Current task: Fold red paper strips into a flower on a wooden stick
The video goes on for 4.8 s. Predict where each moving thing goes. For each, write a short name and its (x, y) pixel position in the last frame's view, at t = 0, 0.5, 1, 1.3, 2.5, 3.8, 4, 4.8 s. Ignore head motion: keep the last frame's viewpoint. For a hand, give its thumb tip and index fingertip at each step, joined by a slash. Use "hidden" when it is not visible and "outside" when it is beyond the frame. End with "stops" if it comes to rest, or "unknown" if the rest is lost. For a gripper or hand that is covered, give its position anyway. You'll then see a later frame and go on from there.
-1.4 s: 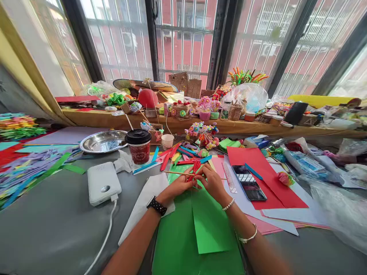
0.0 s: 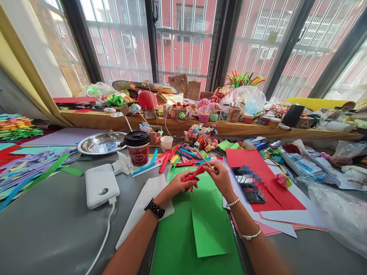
red folded paper strip flower: (194, 175) (192, 175) (190, 174) (190, 174) (197, 174) (198, 186) (199, 187) (195, 183)
thin wooden stick: (204, 160) (207, 160) (204, 170) (204, 171) (201, 165) (199, 167) (197, 167) (205, 173)
left hand: (197, 182)/(199, 174) (195, 176)/(197, 169) (189, 169)/(193, 174) (189, 169)/(193, 173) (196, 182)/(199, 174) (198, 180)/(195, 177) (199, 181)/(196, 177) (194, 179)/(193, 176)
right hand: (205, 167)/(204, 166) (203, 169)/(207, 166) (202, 172)/(201, 168) (201, 173)/(201, 170) (199, 171)/(203, 180) (195, 177)/(199, 177) stops

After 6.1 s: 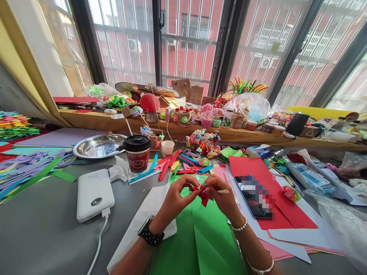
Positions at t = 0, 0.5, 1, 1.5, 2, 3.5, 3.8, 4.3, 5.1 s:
red folded paper strip flower: (201, 193) (201, 195) (201, 194) (200, 196) (198, 199) (199, 204) (201, 197) stops
thin wooden stick: (221, 192) (221, 194) (210, 190) (200, 187) (200, 185) (206, 182) (208, 194) (203, 183) (216, 180)
left hand: (200, 191)/(198, 189) (200, 192)/(198, 190) (199, 190)/(197, 184) (198, 189)/(195, 183) (198, 191)/(198, 189) (198, 190)/(199, 186) (196, 185)/(194, 180) stops
right hand: (204, 188)/(206, 190) (204, 189)/(206, 190) (201, 187)/(204, 189) (201, 186)/(203, 185) (197, 189)/(201, 192) (199, 195)/(204, 193) (201, 190)/(201, 189) stops

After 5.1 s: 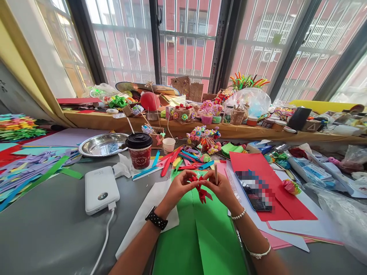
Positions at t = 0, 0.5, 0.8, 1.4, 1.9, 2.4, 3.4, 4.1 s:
thin wooden stick: (216, 174) (219, 180) (221, 181) (219, 181) (212, 173) (203, 171) (197, 170) (197, 170)

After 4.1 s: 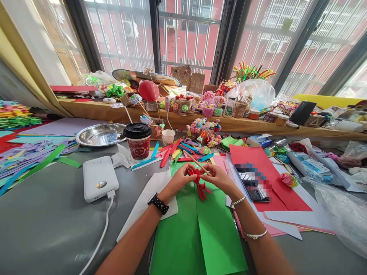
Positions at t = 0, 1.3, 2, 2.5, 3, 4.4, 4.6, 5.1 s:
red folded paper strip flower: (200, 183) (200, 180) (200, 180) (199, 178) (200, 178) (198, 172) (197, 172) (197, 183)
thin wooden stick: (196, 161) (200, 157) (194, 163) (193, 165) (192, 165) (185, 184) (185, 183) (193, 166)
left hand: (199, 175)/(195, 172) (201, 175)/(197, 172) (200, 174)/(197, 171) (199, 171)/(197, 170) (200, 172)/(198, 171) (197, 170)/(197, 168) (199, 171)/(198, 168) (197, 168)/(197, 165)

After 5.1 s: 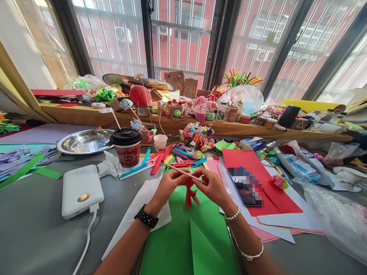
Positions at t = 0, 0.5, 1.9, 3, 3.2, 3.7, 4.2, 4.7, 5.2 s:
red folded paper strip flower: (189, 191) (187, 195) (186, 194) (188, 185) (188, 184) (188, 180) (187, 182) (192, 174) (194, 175)
thin wooden stick: (185, 173) (185, 173) (176, 179) (182, 176) (180, 181) (182, 175) (177, 191) (192, 168) (196, 161)
left hand: (190, 175)/(189, 172) (192, 178)/(192, 177) (190, 176)/(188, 176) (193, 182)/(193, 181) (193, 181)/(192, 181) (190, 177)/(189, 172) (187, 173)/(190, 176) (189, 177)/(187, 173) (189, 181)/(194, 178)
right hand: (194, 181)/(191, 178) (191, 185)/(191, 185) (193, 187)/(189, 186) (196, 181)/(192, 180) (196, 182)/(191, 179) (198, 175)/(195, 177) (195, 178)/(190, 177) (204, 169)/(200, 170) (197, 171)/(197, 175)

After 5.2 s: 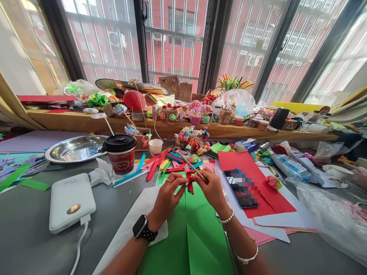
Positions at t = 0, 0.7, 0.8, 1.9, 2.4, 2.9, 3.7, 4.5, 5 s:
thin wooden stick: (192, 166) (197, 162) (198, 163) (199, 162) (200, 160) (199, 162) (198, 160) (198, 160) (187, 170)
left hand: (185, 186)/(190, 183) (185, 189)/(193, 188) (184, 186)/(190, 185) (183, 186)/(189, 185) (184, 188)/(189, 188) (184, 190)/(191, 189) (185, 191)/(193, 188) (185, 192)/(194, 189) (190, 188)/(186, 171)
right hand: (193, 175)/(193, 180) (194, 173)/(195, 178) (194, 174)/(194, 177) (193, 177)/(195, 181) (192, 177)/(194, 180) (193, 177)/(196, 182) (192, 178)/(194, 181) (193, 177)/(195, 182) (191, 183)/(193, 184)

